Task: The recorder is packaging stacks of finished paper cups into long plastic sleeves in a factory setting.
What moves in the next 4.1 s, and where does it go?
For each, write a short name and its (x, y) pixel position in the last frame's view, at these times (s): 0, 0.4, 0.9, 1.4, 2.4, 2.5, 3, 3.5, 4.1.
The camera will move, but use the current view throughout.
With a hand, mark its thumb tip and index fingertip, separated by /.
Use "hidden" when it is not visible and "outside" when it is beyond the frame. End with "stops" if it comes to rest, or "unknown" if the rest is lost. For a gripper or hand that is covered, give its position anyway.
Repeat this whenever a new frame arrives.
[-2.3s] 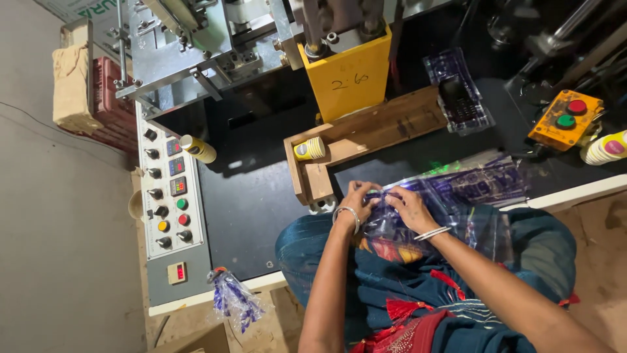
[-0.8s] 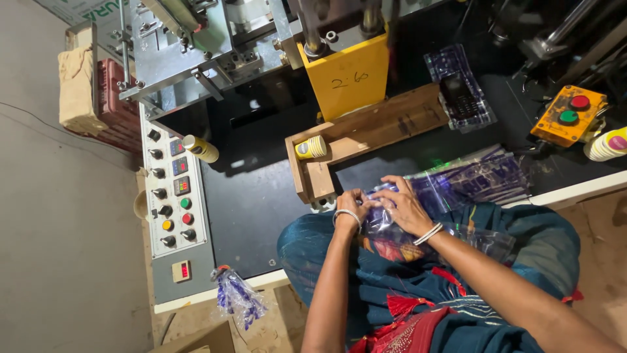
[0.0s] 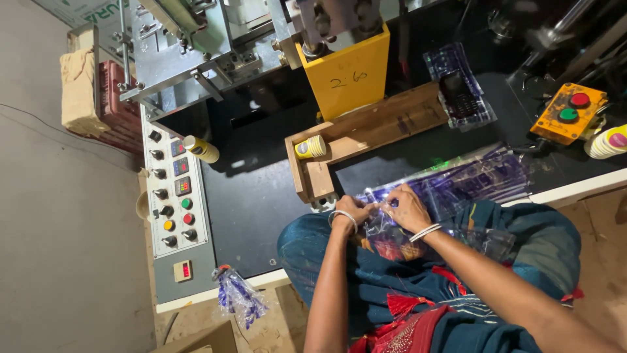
clear plastic sleeve with purple print: (411, 231) (417, 234) (409, 231) (408, 232) (406, 233) (406, 233) (407, 234) (388, 240) (394, 205)
left hand: (379, 204)/(364, 211) (368, 205)/(362, 206) (376, 202)/(366, 208) (374, 202)/(368, 205) (379, 198)/(375, 199) (379, 199)/(375, 199) (372, 199)/(362, 203) (346, 218)/(347, 209) (339, 186)/(341, 187)
right hand: (384, 207)/(390, 202) (389, 200)/(395, 200) (392, 203)/(386, 194) (389, 195)/(388, 190) (389, 198)/(386, 185) (388, 199)/(386, 185) (385, 204)/(387, 185) (402, 243)/(398, 229) (440, 229)/(443, 212)

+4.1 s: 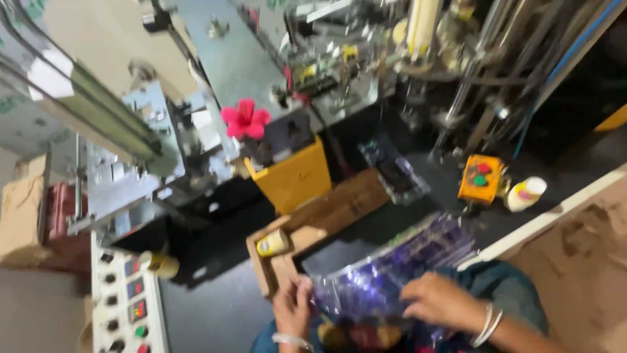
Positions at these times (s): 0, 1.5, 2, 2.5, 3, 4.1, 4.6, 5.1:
clear plastic sleeve with purple print: (362, 292) (370, 256) (375, 265) (381, 274) (380, 275) (375, 264) (346, 258) (338, 284)
long stack of yellow paper cups: (423, 22) outside outside (375, 102) (345, 197) (311, 219) (319, 215) (377, 288)
short stack of yellow paper cups: (272, 243) (272, 243) (272, 243) (272, 243) (272, 243) (272, 243) (282, 237) (342, 251)
short stack of yellow paper cups: hidden hidden hidden hidden hidden (373, 190) (363, 236) (363, 236)
left hand: (310, 281)/(311, 282) (337, 256)/(336, 259) unknown
right hand: (408, 309)/(407, 291) (370, 39)/outside outside unknown

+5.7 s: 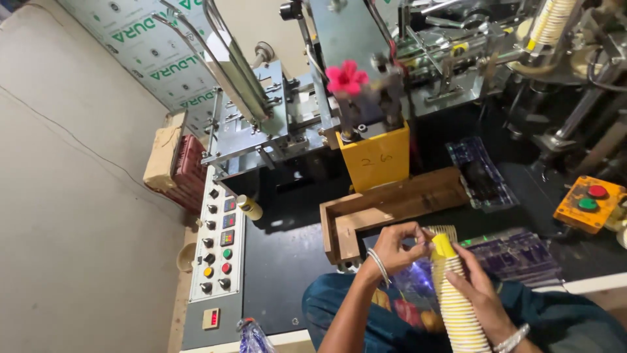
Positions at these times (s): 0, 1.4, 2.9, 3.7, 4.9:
clear plastic sleeve with purple print: (416, 275) (448, 289) (491, 282) (513, 286) (471, 277)
long stack of yellow paper cups: (458, 299) (451, 299) (491, 282) (513, 286) (471, 277)
left hand: (428, 245)/(419, 245) (460, 339)/(465, 335) (441, 269)/(443, 254) (436, 208)/(452, 234) (461, 269)/(457, 261)
right hand: (454, 270)/(461, 247) (492, 335)/(487, 322) (541, 274)/(529, 259) (511, 229)/(508, 216) (439, 310)/(453, 258)

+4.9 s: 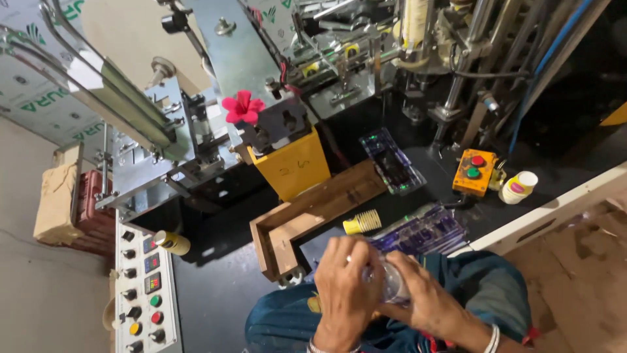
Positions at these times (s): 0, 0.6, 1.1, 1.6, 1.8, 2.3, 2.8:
clear plastic sleeve with purple print: (389, 281) (391, 330) (348, 309) (291, 327) (303, 322) outside outside
long stack of yellow paper cups: (389, 281) (391, 330) (348, 309) (291, 327) (303, 322) outside outside
short stack of yellow paper cups: (362, 223) (362, 223) (354, 231) (343, 217) (304, 230) (288, 221) (288, 221)
left hand: (386, 271)/(380, 264) (374, 308)/(369, 303) (384, 346)/(374, 303) (315, 345)/(316, 313) (328, 341)/(339, 314) outside outside
right hand: (378, 312)/(383, 257) (411, 307)/(429, 306) (354, 235)/(350, 224) (353, 226)/(353, 207) (323, 238)/(325, 223) unknown

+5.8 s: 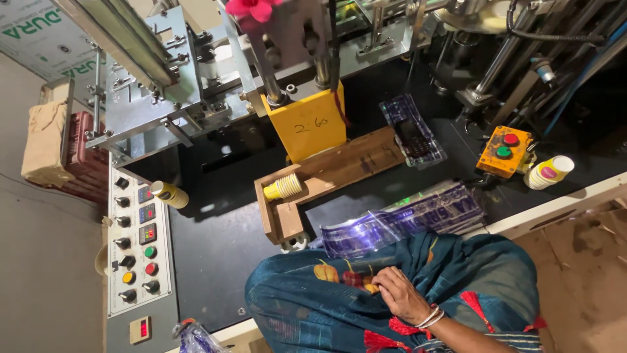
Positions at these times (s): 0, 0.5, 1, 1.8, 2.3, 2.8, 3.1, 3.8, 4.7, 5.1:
clear plastic sleeve with purple print: hidden hidden hidden (399, 228) (405, 232) (397, 243) (377, 247) (382, 257) (397, 252) (392, 252)
right hand: (380, 288)/(376, 282) (383, 286)/(379, 280) (381, 294)/(377, 288) (449, 219)/(466, 201) (421, 239)/(427, 241) (409, 249)/(419, 247) (396, 252)/(409, 254) (399, 279)/(408, 275) (414, 269)/(405, 252) (405, 252)/(402, 242)

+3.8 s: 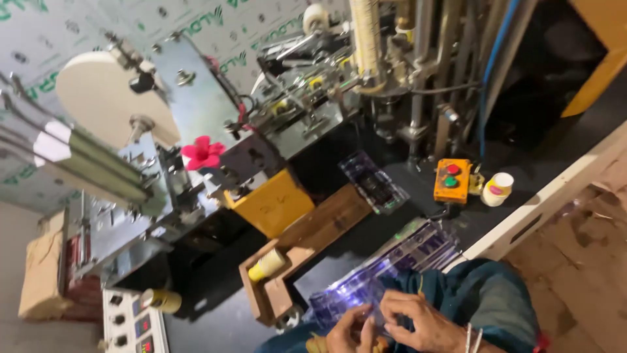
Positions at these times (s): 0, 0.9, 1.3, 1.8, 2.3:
clear plastic sleeve with purple print: (372, 309) (375, 302) (373, 303) (366, 284) outside
left hand: (370, 320)/(366, 306) (375, 317)/(373, 307) (369, 310)/(369, 307) (354, 316)/(352, 319) outside/(271, 351)
right hand: (385, 328)/(393, 322) (394, 315)/(382, 300) (385, 299)/(381, 290) (402, 286)/(402, 285) outside/(333, 338)

